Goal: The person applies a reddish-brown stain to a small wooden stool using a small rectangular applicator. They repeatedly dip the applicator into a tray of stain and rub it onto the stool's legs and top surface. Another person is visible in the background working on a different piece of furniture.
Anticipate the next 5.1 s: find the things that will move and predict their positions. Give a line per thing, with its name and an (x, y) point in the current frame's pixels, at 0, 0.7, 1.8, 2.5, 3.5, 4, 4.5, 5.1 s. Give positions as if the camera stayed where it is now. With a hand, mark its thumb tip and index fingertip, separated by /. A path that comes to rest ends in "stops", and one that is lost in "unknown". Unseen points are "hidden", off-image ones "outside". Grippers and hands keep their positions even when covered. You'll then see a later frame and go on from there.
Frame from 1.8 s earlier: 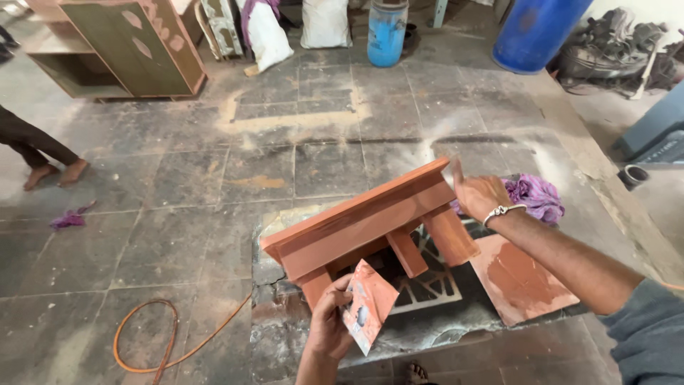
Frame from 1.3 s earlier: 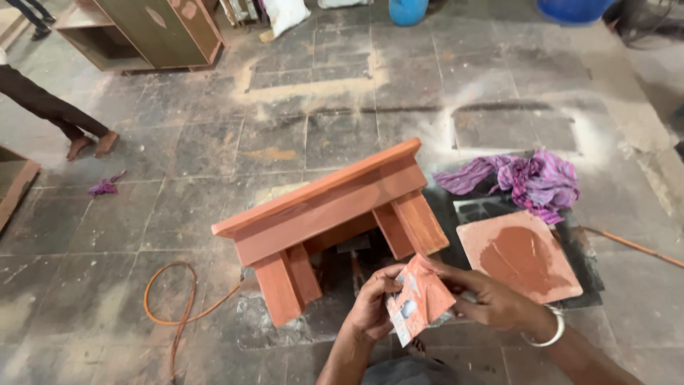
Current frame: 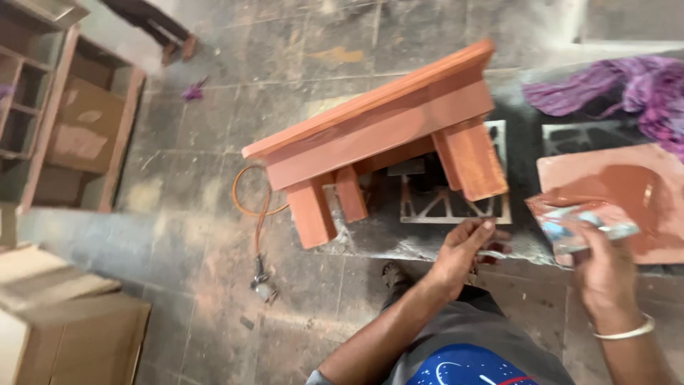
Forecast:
small wooden stool: (379, 139) (365, 149) (379, 103) (356, 125) (368, 123) stops
small rectangular applicator: (582, 222) (588, 243) (590, 224) (622, 204) (614, 183) (585, 180) (573, 196) (608, 195)
left hand: (493, 228)/(498, 223) (492, 153)/(441, 143) (406, 126)/(378, 107) (290, 197)/(313, 171) (440, 218)/(452, 216) (436, 221)/(447, 220) (424, 226)/(435, 224) (382, 221)/(397, 217)
right hand: (587, 224)/(585, 213) (591, 245)/(580, 240) (591, 229)/(588, 228) (617, 217)/(624, 204) (598, 187)/(602, 178) (575, 184)/(575, 183) (559, 206)/(560, 206) (608, 183)/(605, 178)

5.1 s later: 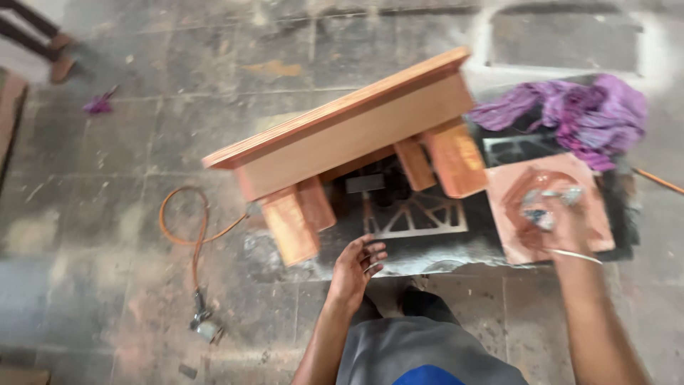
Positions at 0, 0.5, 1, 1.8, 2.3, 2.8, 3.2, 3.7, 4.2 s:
small wooden stool: (351, 144) (317, 163) (304, 170) (298, 166) (301, 167) (318, 160) (313, 158) (321, 160) (331, 153)
small rectangular applicator: (550, 205) (344, 164) (254, 200) (240, 196) (232, 224) (222, 189) (244, 216) (281, 191) (213, 222)
left hand: (357, 242)/(371, 237) (277, 239)/(315, 235) (264, 225)/(304, 222) (260, 225)/(297, 220) (259, 222)/(295, 221) (266, 222)/(307, 219) (260, 218)/(300, 213) (262, 219)/(303, 211) (256, 220)/(278, 208)
right hand: (550, 195)/(546, 191) (351, 175)/(354, 161) (263, 210)/(240, 191) (242, 198)/(234, 178) (239, 234)/(230, 210) (225, 193)/(215, 169) (246, 219)/(232, 203) (288, 200)/(272, 182) (219, 233)/(212, 212)

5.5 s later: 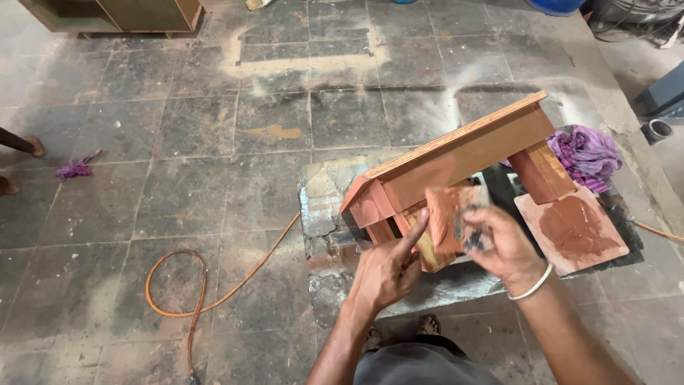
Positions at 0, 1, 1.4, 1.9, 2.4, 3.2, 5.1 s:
small rectangular applicator: (457, 218) (388, 227) (388, 192) (431, 184) (447, 159) (505, 148) hidden
left hand: (410, 259)/(422, 211) (366, 244)/(372, 235) (369, 244)/(376, 236) (370, 241)/(377, 232) (375, 241)/(382, 232) (459, 221)/(463, 212) (480, 230)/(480, 230)
right hand: (470, 213)/(465, 207) (391, 232)/(386, 217) (395, 197)/(381, 174) (432, 188)/(420, 177) (455, 172)/(442, 156) (513, 166)/(497, 142) unknown

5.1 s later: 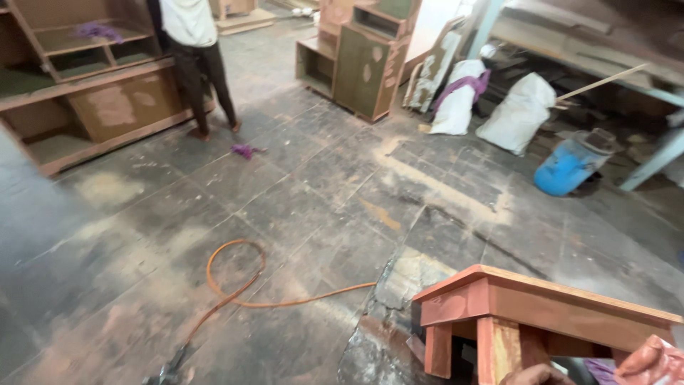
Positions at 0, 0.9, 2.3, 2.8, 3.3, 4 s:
left hand: (560, 384)/outside outside outside (629, 370)/(621, 370) (622, 372)/outside (613, 368)/outside

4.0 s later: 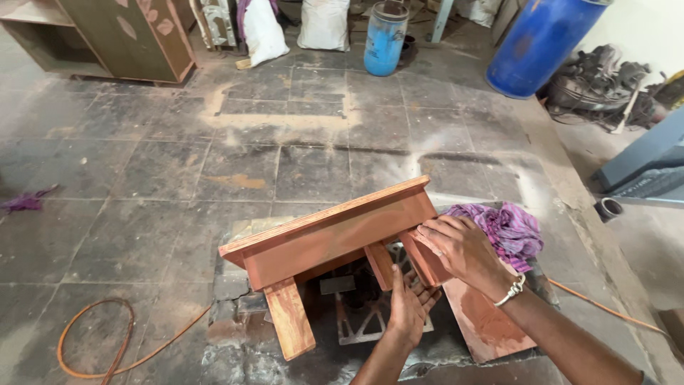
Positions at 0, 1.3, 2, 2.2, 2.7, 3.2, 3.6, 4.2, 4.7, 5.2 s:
small wooden stool: (337, 251) (328, 254) (334, 247) (332, 250) (341, 258) (341, 258) (341, 258) (299, 283) (305, 274) (315, 269)
small rectangular applicator: (427, 237) (430, 248) (427, 236) (445, 271) (486, 313) (477, 319) (330, 339) (259, 328) (265, 352) outside
left hand: (393, 268)/(421, 268) (390, 268)/(417, 269) (392, 268)/(420, 268) (390, 268)/(417, 268) (400, 284)/(422, 283) (367, 314)/(388, 313) (294, 347)/(328, 337) (236, 356)/(295, 338) (242, 350)/(298, 339) (240, 351)/(303, 342)
right hand: (437, 246)/(422, 230) (436, 254)/(425, 243) (435, 244)/(426, 230) (446, 277)/(435, 261) (492, 312)/(488, 305) (480, 321)/(471, 309) (342, 349)/(325, 330) (276, 340)/(264, 317) (267, 365)/(256, 349) outside/(258, 377)

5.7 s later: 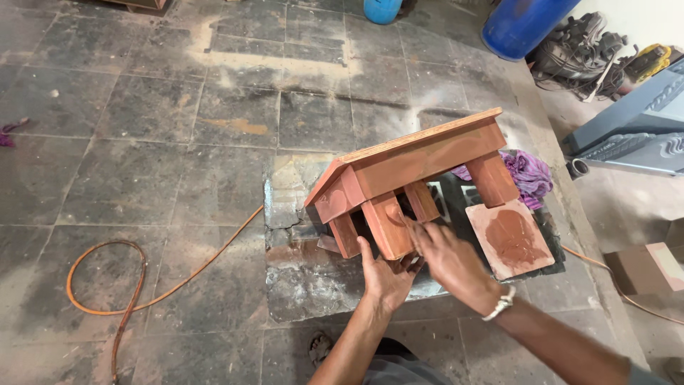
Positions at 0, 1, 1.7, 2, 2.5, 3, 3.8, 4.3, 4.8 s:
small wooden stool: (409, 176) (430, 164) stops
small rectangular applicator: (411, 230) (460, 228) (495, 211) (494, 213) (498, 211) (485, 226) (445, 226) (441, 202) (440, 194)
left hand: (355, 241)/(399, 234) (425, 258)/(446, 262) (481, 231)/(486, 219) (484, 234)/(489, 223) (486, 232)/(492, 222) (484, 248)/(483, 237) (466, 246)/(463, 241) (467, 233)/(465, 228) (464, 218)/(463, 216)
right hand: (432, 246)/(416, 216) (477, 228)/(468, 221) (443, 130)/(444, 121) (439, 125)/(441, 115) (455, 134)/(458, 118) (539, 229)/(510, 211) (452, 233)/(447, 235) (446, 211)/(442, 198) (441, 200)/(437, 196)

